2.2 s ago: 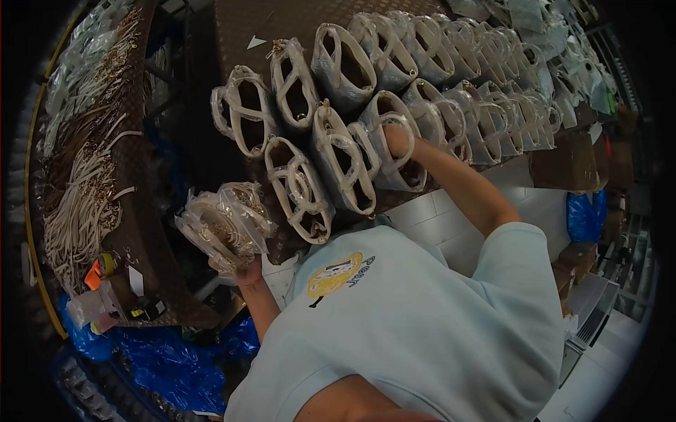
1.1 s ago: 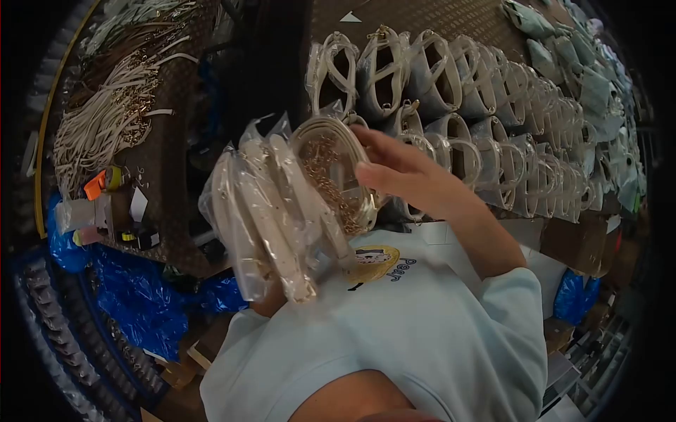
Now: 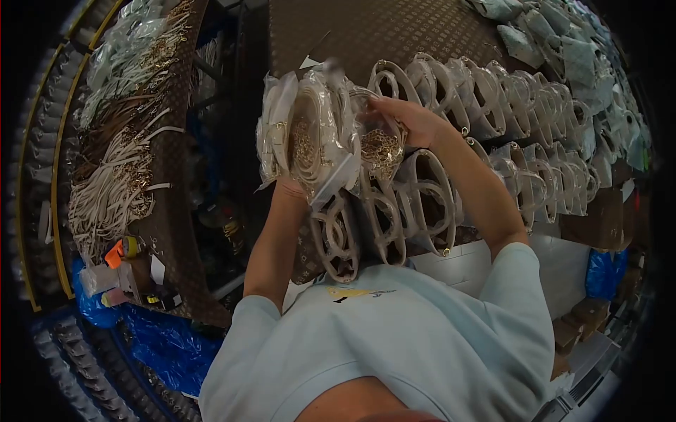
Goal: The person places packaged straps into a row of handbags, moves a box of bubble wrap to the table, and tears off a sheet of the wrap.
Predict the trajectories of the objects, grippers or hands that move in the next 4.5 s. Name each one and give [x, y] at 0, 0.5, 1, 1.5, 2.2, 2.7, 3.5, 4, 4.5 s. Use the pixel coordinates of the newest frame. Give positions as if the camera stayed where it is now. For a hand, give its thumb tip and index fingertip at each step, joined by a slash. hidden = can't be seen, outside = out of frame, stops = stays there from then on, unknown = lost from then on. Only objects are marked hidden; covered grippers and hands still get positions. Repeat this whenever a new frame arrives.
bunch of packaged straps: [308, 135] [307, 145] [312, 144] [312, 143] [218, 242] [232, 218] [262, 186] [244, 170] [273, 167]
coiled strap in clear packet: [378, 142] [389, 112] [371, 100] hidden hidden hidden hidden hidden hidden
coiled strap in clear packet: hidden hidden hidden hidden hidden [251, 254] [278, 228] [288, 114] [307, 100]
pale plastic-wrapped handbag: [344, 128] [344, 128] [355, 135] [365, 140] [352, 121] [345, 108] stops
pale plastic-wrapped handbag: [288, 144] [288, 144] [288, 144] [288, 144] [288, 144] [288, 144] [288, 144] [288, 144] [266, 109]
left hand: [288, 123]/[310, 109] [281, 135]/[303, 119] [287, 138]/[310, 125] [305, 138]/[317, 129] [210, 236]/[222, 199] [233, 216]/[232, 189] [254, 194]/[259, 172] [227, 158]/[238, 141] [251, 146]/[257, 133]
right hand: [374, 97]/[362, 110] [385, 98]/[394, 107] [332, 118]/[335, 115] [330, 135]/[318, 130] [347, 131]/[345, 121] [270, 149]/[262, 118] [281, 225]/[288, 206] [298, 91]/[280, 96] [320, 88]/[306, 97]

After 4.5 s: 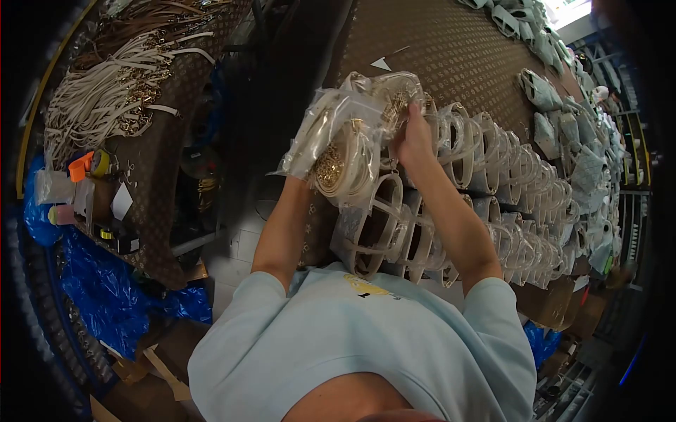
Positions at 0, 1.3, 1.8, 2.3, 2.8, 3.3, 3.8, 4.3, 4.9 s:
bunch of packaged straps: [334, 148] [301, 149] [292, 156] [291, 163] [331, 168] [310, 280] [406, 307] [392, 308] [384, 302]
coiled strap in clear packet: hidden hidden hidden hidden [377, 185] [524, 229] [481, 318] [443, 280] hidden
pale plastic-wrapped handbag: [357, 90] [355, 118] [371, 114] [370, 114] stops
pale plastic-wrapped handbag: [418, 237] [418, 237] [418, 237] [418, 237] [418, 237] [418, 237] [418, 237] [418, 237] [416, 223]
left hand: [324, 116]/[331, 106] [280, 148]/[297, 132] [262, 154]/[282, 130] [253, 167]/[277, 136] [305, 166]/[321, 147] [297, 256]/[337, 212] [418, 293]/[442, 267] [402, 297]/[414, 278] [392, 290]/[406, 270]
right hand: [416, 101]/[396, 100] [340, 147]/[340, 145] [361, 133]/[358, 131] [349, 154]/[344, 166] [410, 175]/[419, 137] [550, 202]/[535, 176] [499, 306]/[495, 290] [449, 281]/[444, 268] [416, 248]/[423, 229]

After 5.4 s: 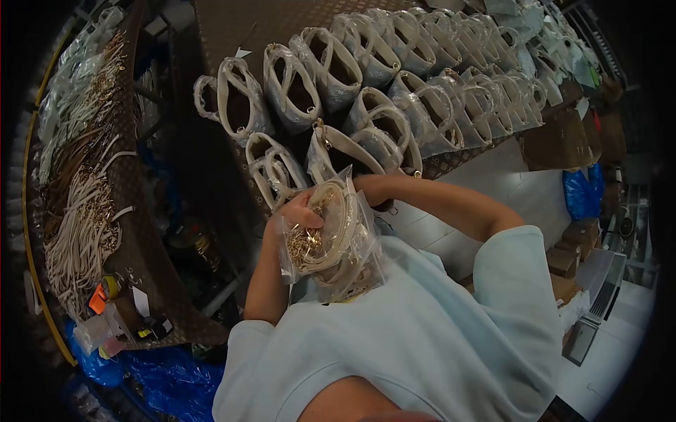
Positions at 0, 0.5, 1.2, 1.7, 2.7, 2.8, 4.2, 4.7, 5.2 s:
bunch of packaged straps: [330, 237] [332, 246] [337, 230] [344, 222] [350, 202] [350, 202] [273, 257] [290, 253] [286, 259]
coiled strap in clear packet: hidden hidden hidden hidden hidden hidden [342, 231] [304, 196] hidden
pale plastic-wrapped handbag: [340, 156] [340, 157] [344, 134] [330, 136] [324, 139] [323, 140] [342, 156] stops
pale plastic-wrapped handbag: [275, 169] [275, 169] [275, 169] [275, 169] [275, 169] [275, 169] [260, 184] [252, 187] [274, 181]
left hand: [319, 220]/[339, 194] [324, 235]/[340, 210] [316, 221]/[332, 186] [317, 219]/[330, 183] [320, 185]/[332, 185] [323, 188]/[331, 183] [278, 252]/[275, 216] [293, 240]/[290, 224] [288, 247]/[281, 231]
right hand: [351, 203]/[339, 201] [348, 196]/[342, 189] [345, 161]/[337, 162] [341, 162]/[334, 164] [345, 167]/[333, 162] [342, 169]/[331, 162] [302, 222]/[296, 194] [270, 178]/[268, 170] [259, 161]/[263, 160]

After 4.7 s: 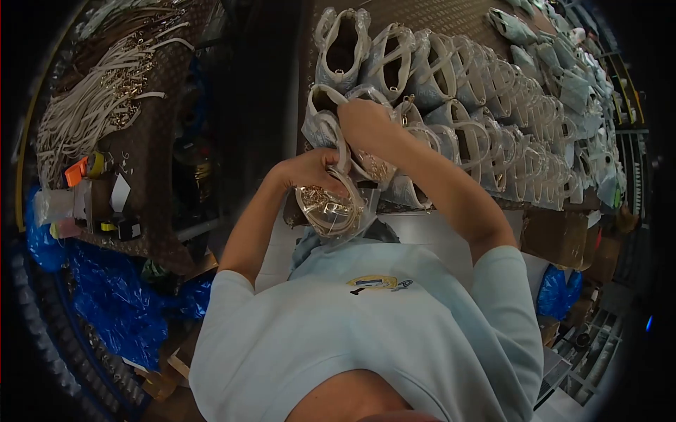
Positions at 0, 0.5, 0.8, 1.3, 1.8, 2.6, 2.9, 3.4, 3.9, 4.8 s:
bunch of packaged straps: [334, 206] [327, 211] [321, 213] [321, 211] [323, 207] [367, 207] [454, 258] [487, 267] [526, 241] [598, 143]
pale plastic-wrapped handbag: [330, 127] [346, 134] [345, 134] [344, 134] [351, 134] [358, 145] [358, 145] [358, 145] hidden hidden
left hand: [344, 194]/[348, 179] [336, 199]/[336, 181] [332, 197]/[324, 178] [330, 196]/[326, 176] [331, 195]/[326, 171] [421, 224]/[416, 202] [518, 296]/[520, 277] [545, 288]/[547, 271] [578, 237]/[571, 219] [589, 207]/[585, 202]
right hand: [350, 128]/[351, 120] [334, 111]/[337, 112] [333, 120]/[333, 120] [326, 147]/[323, 138] [341, 136]/[337, 133] [464, 315]/[462, 246] [514, 315]/[515, 295] [539, 292]/[537, 284] [573, 245]/[572, 241] [616, 161]/[611, 158]

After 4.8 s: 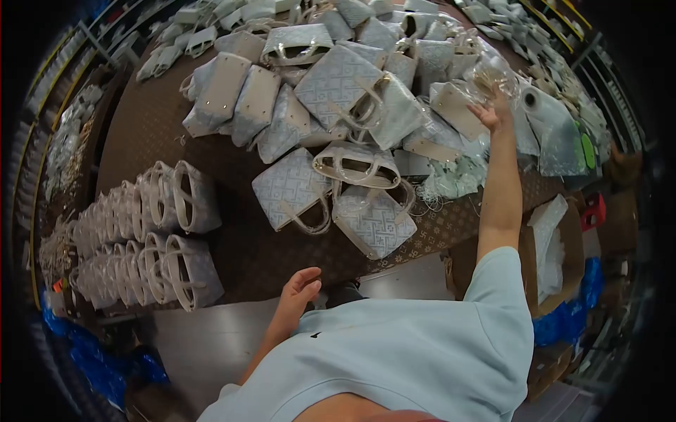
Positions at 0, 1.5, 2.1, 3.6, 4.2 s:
bunch of packaged straps: [488, 82] [493, 117] stops
left hand: [318, 283]/[319, 270] [304, 290]/[310, 280] [489, 314]/[490, 307] [537, 231]/[532, 221] [547, 205]/[547, 197]
right hand: [494, 82]/[485, 86] [380, 329]/[387, 318] [471, 346]/[475, 340] [526, 280]/[524, 280] [538, 274]/[530, 276]

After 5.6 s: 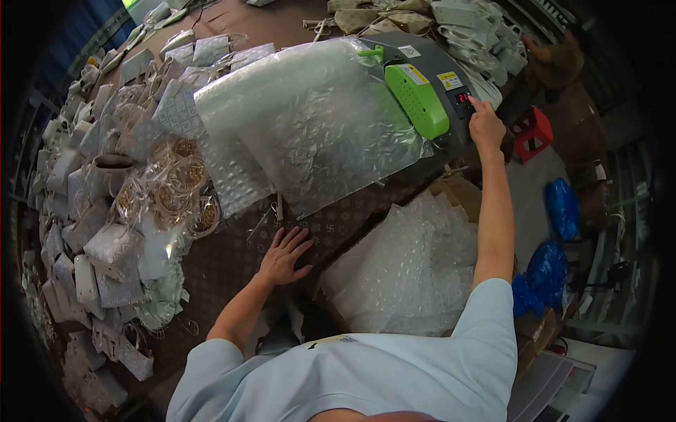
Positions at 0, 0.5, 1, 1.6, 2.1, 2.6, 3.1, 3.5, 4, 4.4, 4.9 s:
left hand: [308, 266]/[310, 240] [307, 267]/[309, 242] [310, 267]/[313, 244] [307, 307]/[314, 294] outside outside outside outside outside outside outside
right hand: [478, 112]/[471, 98] [487, 119]/[484, 98] [453, 357]/[468, 351] outside outside outside outside outside outside outside outside

